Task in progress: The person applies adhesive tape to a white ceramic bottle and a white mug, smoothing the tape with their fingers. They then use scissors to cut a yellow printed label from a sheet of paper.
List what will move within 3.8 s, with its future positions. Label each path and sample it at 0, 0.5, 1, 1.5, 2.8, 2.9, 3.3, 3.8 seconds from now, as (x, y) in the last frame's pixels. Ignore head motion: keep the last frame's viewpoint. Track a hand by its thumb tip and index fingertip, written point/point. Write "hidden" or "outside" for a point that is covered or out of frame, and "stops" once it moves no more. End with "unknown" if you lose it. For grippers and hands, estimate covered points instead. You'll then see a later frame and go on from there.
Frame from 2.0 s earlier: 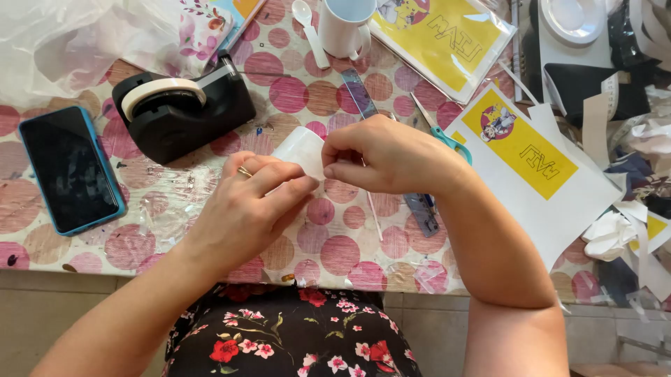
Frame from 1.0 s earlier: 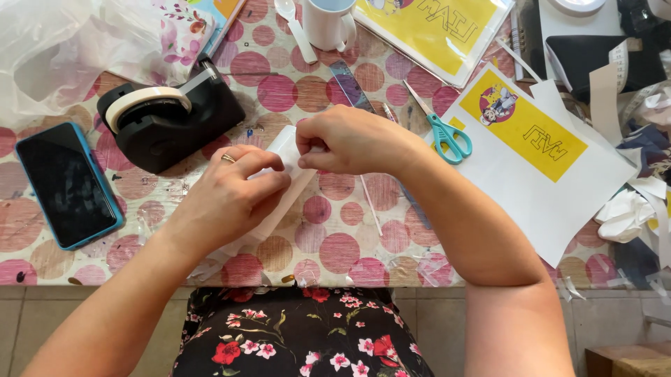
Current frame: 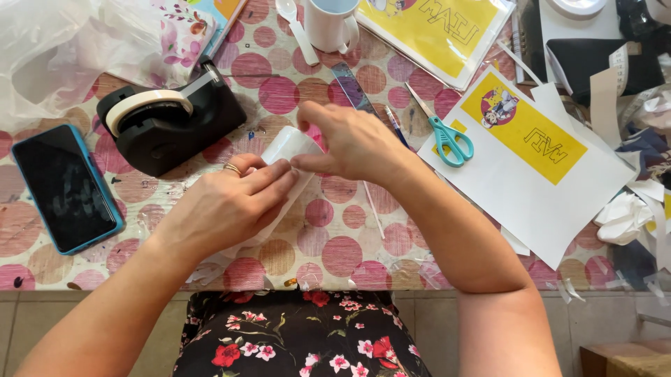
white bottle: (277, 180) (281, 174) (276, 179) (251, 192) (251, 192) (261, 178) (287, 183) (301, 186)
left hand: (281, 190)/(289, 179) (279, 196)/(281, 182) (272, 198)/(261, 195) (114, 149)/(93, 121) (230, 156)/(220, 116) (280, 205)/(255, 133) (307, 154)/(296, 94) (312, 155)/(301, 103)
right hand: (294, 164)/(304, 130) (303, 142)/(309, 141) (305, 131)/(312, 144) (231, 81)/(228, 71) (290, 57)/(278, 20) (320, 70)/(311, 55) (361, 120)/(359, 126) (328, 140)/(332, 143)

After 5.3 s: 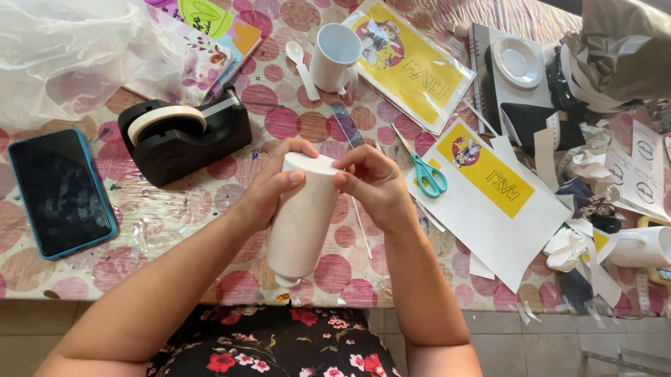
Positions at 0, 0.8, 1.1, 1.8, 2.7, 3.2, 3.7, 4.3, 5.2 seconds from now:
white bottle: (303, 217) (254, 233) (259, 211) (254, 200) (285, 171) (293, 196) (292, 198) (300, 194) (298, 217)
piece of adhesive tape: hidden hidden hidden (227, 98) (345, 110) (320, 169) (313, 166) hidden hidden
left hand: (307, 177)/(320, 153) (277, 167)/(273, 141) (185, 142)/(189, 127) (183, 118)/(203, 119) (299, 202)/(308, 141) (305, 194)/(284, 124) (306, 196)/(284, 128) (321, 195)/(298, 136) (294, 201)/(296, 135)
right hand: (335, 176)/(338, 166) (301, 225)/(258, 161) (306, 197)/(275, 148) (247, 79)/(262, 91) (355, 112)/(351, 107) (321, 163)/(324, 166) (318, 161)/(327, 164) (307, 164)/(336, 164) (324, 177)/(340, 162)

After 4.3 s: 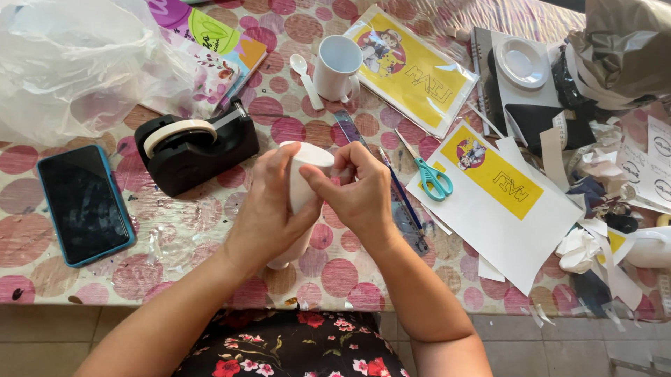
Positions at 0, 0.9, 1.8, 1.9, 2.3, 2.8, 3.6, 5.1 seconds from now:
white bottle: (298, 199) (297, 221) (299, 214) (298, 208) (290, 206) (290, 206) (323, 205) (332, 206)
left hand: (320, 200)/(296, 143) (293, 206)/(294, 143) (282, 195)/(266, 139) (218, 173)/(219, 144) (168, 143)/(179, 126) (196, 136)/(213, 97) (320, 228)/(324, 221) (306, 239)/(323, 243)
right hand: (305, 170)/(333, 169) (322, 182)/(338, 167) (304, 168)/(311, 142) (300, 165)/(305, 145) (208, 121)/(221, 124) (264, 114)/(278, 118) (356, 234)/(348, 223) (335, 245)/(342, 249)

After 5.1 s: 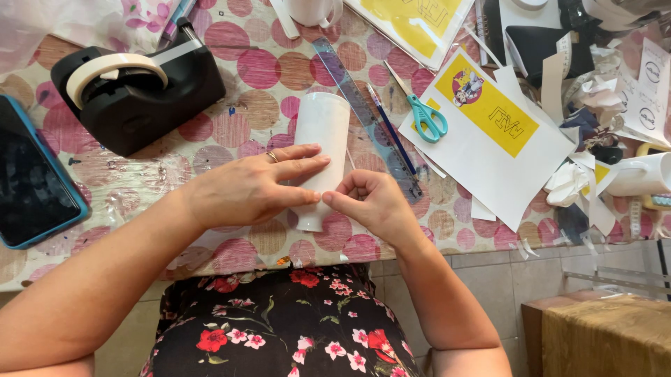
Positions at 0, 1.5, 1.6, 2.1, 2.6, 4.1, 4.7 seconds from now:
white bottle: (320, 155) (319, 160) (321, 157) (300, 153) (286, 154) (331, 153) (335, 153)
left hand: (294, 195)/(314, 198) (302, 208)/(301, 138) (299, 206)/(299, 154) (289, 167)/(286, 130) (92, 82)/(121, 51) (327, 158)/(350, 152) (339, 161)/(351, 159)
right hand: (327, 198)/(334, 201) (349, 194)/(360, 158) (347, 183)/(363, 145) (282, 88)/(265, 49) (166, 29)/(182, 48) (354, 184)/(355, 186) (352, 190)/(355, 194)

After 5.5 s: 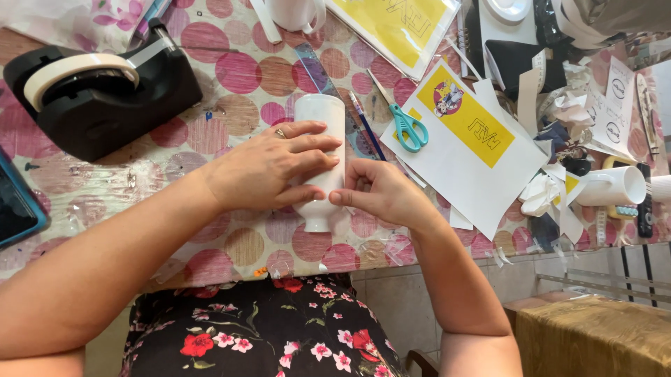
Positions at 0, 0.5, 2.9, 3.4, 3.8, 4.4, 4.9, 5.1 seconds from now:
white bottle: (319, 160) (318, 164) outside hidden hidden hidden hidden hidden
white mug: (296, 13) (296, 13) (296, 13) (296, 13) (296, 13) (296, 13) (265, 57) (257, 111)
right hand: (335, 198)/(347, 196) (338, 202)/(345, 195) (388, 171)/(397, 159) (384, 190)/(392, 178) (392, 171)/(401, 177) (310, 58)/(332, 28) (285, 109)/(286, 99) (278, 156)/(273, 127)

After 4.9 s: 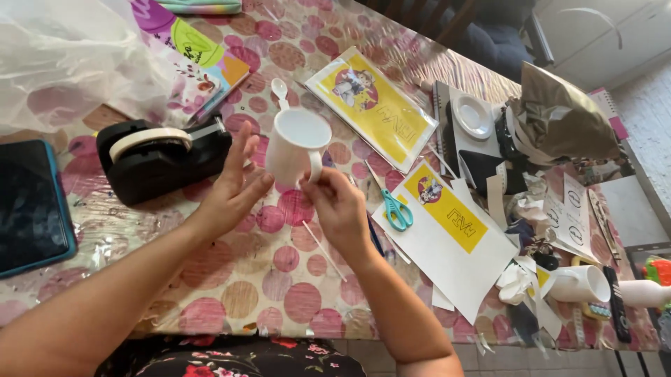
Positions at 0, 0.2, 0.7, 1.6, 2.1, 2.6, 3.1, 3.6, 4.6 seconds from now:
white mug: (297, 148) (283, 183) (279, 186) (278, 188) (271, 190) (268, 193) (274, 190) (291, 201) (290, 203)
left hand: (272, 178)/(254, 127) (261, 178)/(259, 140) (254, 174)/(266, 155) (255, 177)/(265, 158) (264, 185)/(266, 157) (257, 182)/(263, 165) (268, 194)/(264, 157) (292, 252)/(271, 165) (291, 251)/(269, 165)
right hand: (304, 184)/(305, 177) (293, 218)/(294, 196) (294, 213)/(307, 187) (296, 217)/(296, 196) (284, 223)/(296, 208) (280, 227)/(283, 218) (292, 220)/(299, 206) (327, 194)/(319, 212) (325, 192)/(315, 209)

